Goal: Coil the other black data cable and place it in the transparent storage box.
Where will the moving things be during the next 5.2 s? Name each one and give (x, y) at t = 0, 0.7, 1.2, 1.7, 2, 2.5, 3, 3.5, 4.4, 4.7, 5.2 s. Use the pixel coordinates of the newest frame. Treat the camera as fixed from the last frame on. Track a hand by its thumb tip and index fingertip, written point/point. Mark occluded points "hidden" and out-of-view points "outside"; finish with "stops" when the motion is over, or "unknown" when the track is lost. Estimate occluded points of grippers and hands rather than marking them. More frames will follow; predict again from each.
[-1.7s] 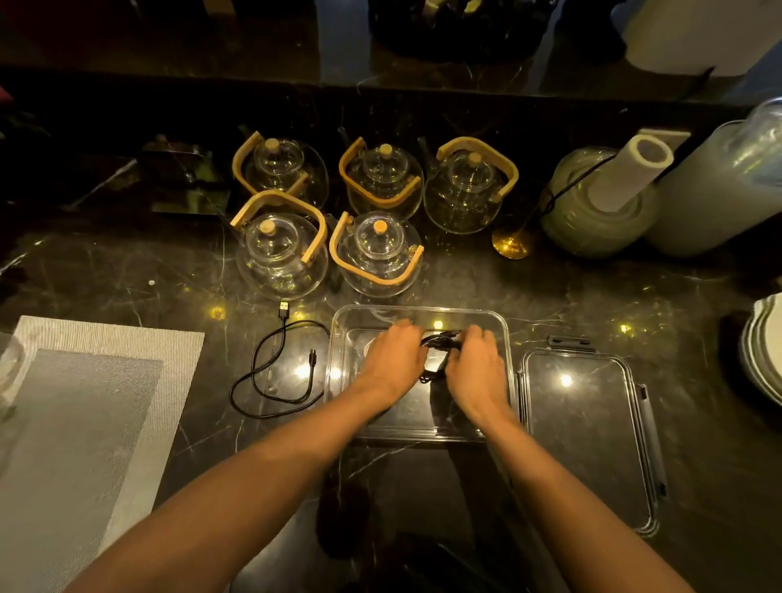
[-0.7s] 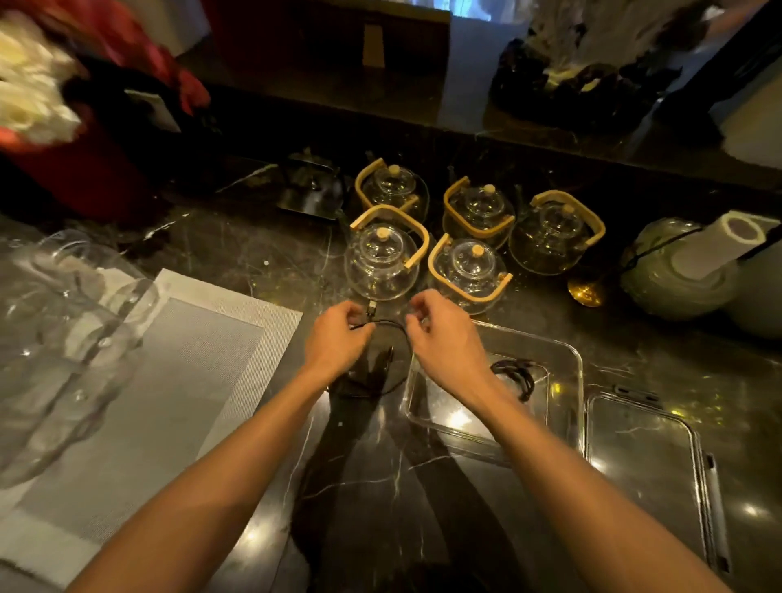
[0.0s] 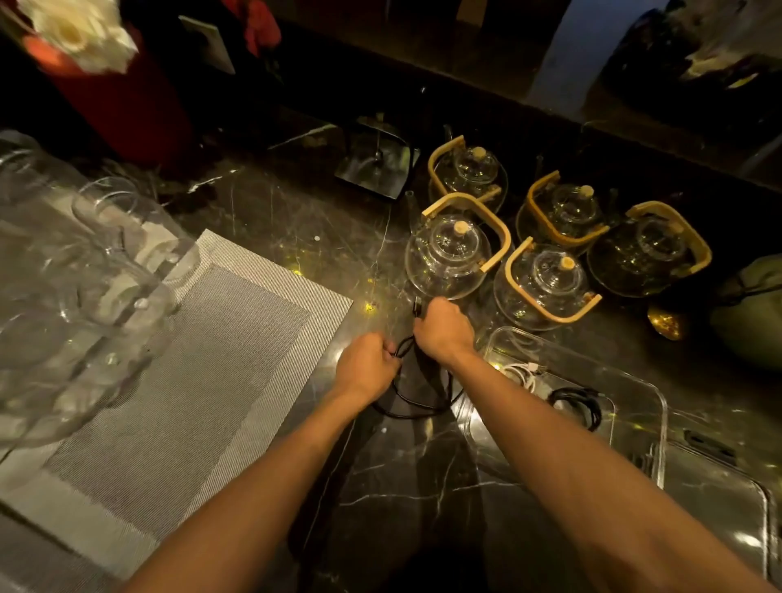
black data cable: (414, 373) (428, 370) (531, 398) (511, 412) (603, 408) (546, 582) (575, 556) (584, 568) (595, 579) (611, 572) (643, 491)
left hand: (393, 362)/(394, 357) (436, 414)/(419, 413) (453, 381)/(452, 389) (406, 364)/(405, 379) (395, 355)/(394, 363) (505, 461)/(505, 463) (660, 371)/(661, 387) (681, 375)/(693, 414) (713, 399)/(767, 441) (725, 450)/(692, 522) (617, 346)/(613, 334)
right hand: (423, 319)/(429, 321) (446, 333)/(451, 351) (726, 368)/(713, 365) outside outside outside (661, 400)/(643, 423) (665, 435)/(646, 456) (664, 453)/(675, 487) (657, 418)/(692, 464) (665, 451)/(620, 465)

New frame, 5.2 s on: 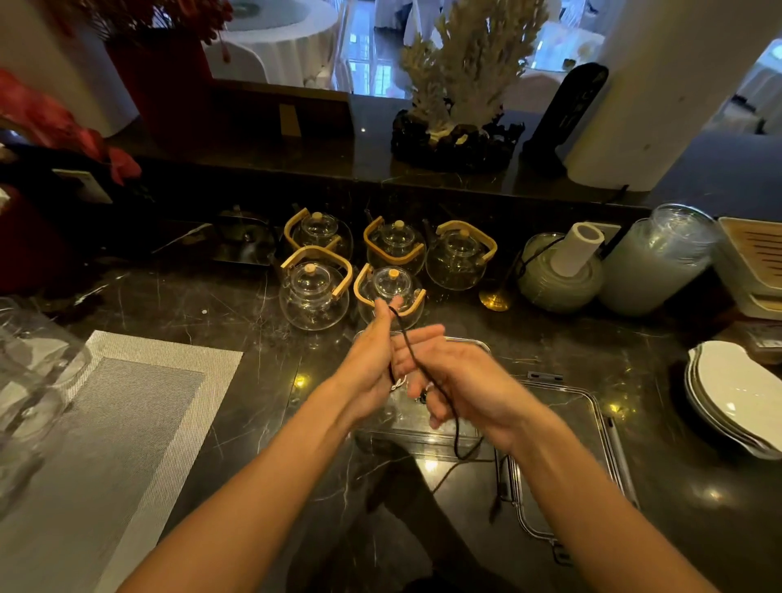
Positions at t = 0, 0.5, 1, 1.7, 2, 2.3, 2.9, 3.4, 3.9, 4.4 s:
black data cable: (437, 394) (409, 372) (430, 388) (403, 386) (424, 382) (422, 378) (404, 366) (412, 365) (410, 374) (412, 373)
left hand: (384, 301)/(401, 301) (394, 293)/(428, 299) (429, 347)/(453, 378) (398, 311)/(431, 316) (435, 348)/(466, 372) (421, 353)/(440, 386) (409, 321)/(437, 335) (415, 325)/(410, 347) (406, 330)/(414, 357) (410, 330)/(411, 355)
right hand: (413, 349)/(399, 372) (427, 389)/(440, 411) (428, 338)/(443, 364) (403, 400)/(427, 448) (427, 376)/(442, 397) (440, 348)/(439, 362) (409, 382)/(405, 392) (420, 390)/(414, 384) (416, 399)/(425, 405) (411, 411)/(415, 416)

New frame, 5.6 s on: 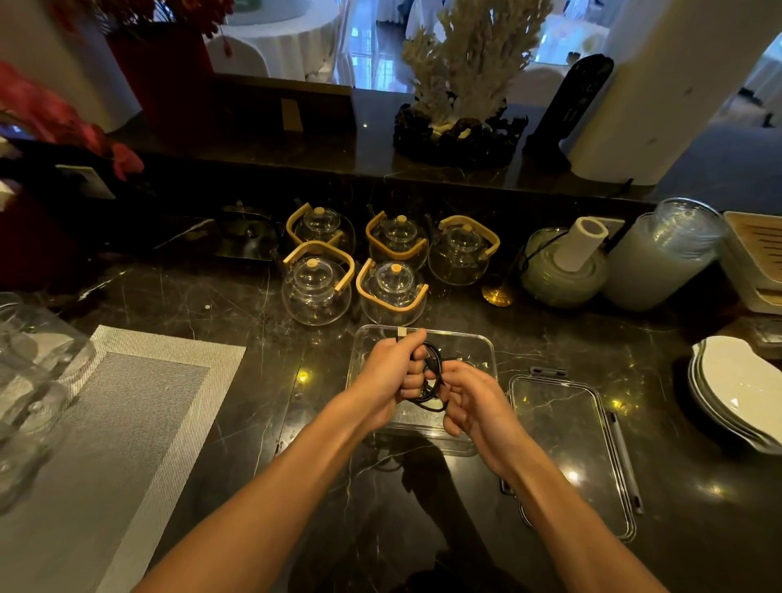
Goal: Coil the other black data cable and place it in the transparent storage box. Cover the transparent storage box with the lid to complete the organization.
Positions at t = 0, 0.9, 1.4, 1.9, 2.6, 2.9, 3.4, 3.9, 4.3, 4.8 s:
black data cable: (425, 375) (430, 373) (423, 379) (417, 380) (412, 388) (407, 398) (406, 411) stops
left hand: (424, 331)/(419, 356) (426, 336)/(420, 359) (430, 339)/(425, 365) (422, 339)/(424, 367) (415, 370)/(416, 370) (405, 393)/(404, 390) (400, 404)/(402, 394) (439, 375)/(433, 367) (539, 446)/(554, 420) (528, 473)/(537, 460)
right hand: (439, 374)/(427, 376) (459, 353)/(453, 348) (442, 378)/(426, 376) (424, 372)/(428, 359) (421, 382)/(425, 377) (419, 398)/(428, 391) (408, 411)/(428, 411) (462, 368)/(468, 371) (566, 437)/(577, 414) (561, 548)/(565, 505)

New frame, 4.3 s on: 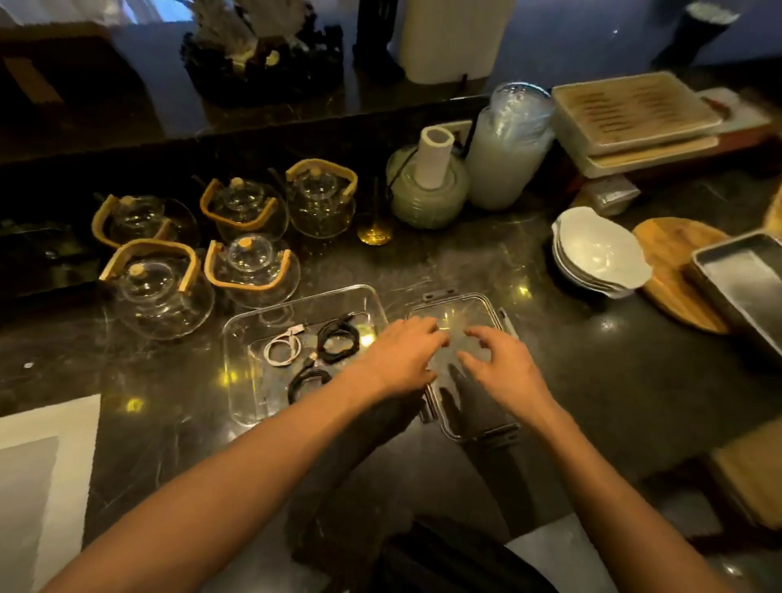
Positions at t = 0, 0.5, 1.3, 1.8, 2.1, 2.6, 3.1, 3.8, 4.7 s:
transparent box lid with dark latches: (464, 366) (472, 364) (477, 371) (503, 345) (509, 337) (380, 305) (316, 348) (313, 349) (313, 356)
left hand: (440, 373)/(448, 343) (441, 398)/(447, 382) (451, 417)/(447, 401) (460, 379)/(470, 336) (433, 360)/(411, 315) (291, 377)/(291, 367) (227, 371)/(227, 395) (234, 375)/(225, 387) (235, 377)/(230, 376)
right hand: (460, 356)/(466, 330) (485, 449)/(481, 410) (514, 462)/(501, 434) (547, 367)/(545, 353) (558, 309)/(556, 294) (446, 249)/(449, 247) (383, 303)/(389, 310) (378, 308)/(384, 321) (385, 319)/(385, 335)

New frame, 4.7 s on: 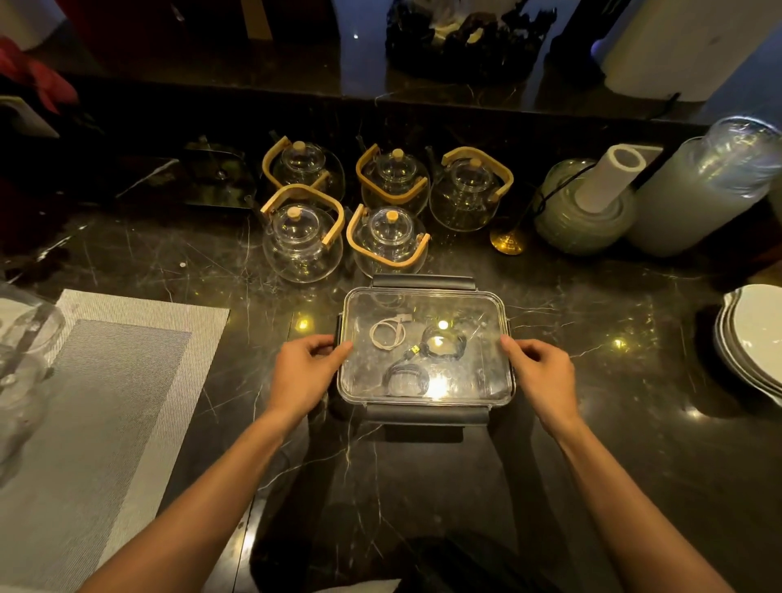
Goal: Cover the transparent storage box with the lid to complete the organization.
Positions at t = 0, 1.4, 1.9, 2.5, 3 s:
transparent box lid with dark latches: (424, 347) (429, 344) (426, 343) (426, 329) (426, 329)
left hand: (350, 341)/(342, 337) (417, 406)/(390, 318) (413, 370)/(399, 316) (413, 350)/(400, 305) (414, 346)/(402, 299)
right hand: (507, 336)/(501, 351) (442, 301)/(448, 290) (456, 348)/(464, 320) (451, 340)/(458, 307) (450, 340)/(458, 308)

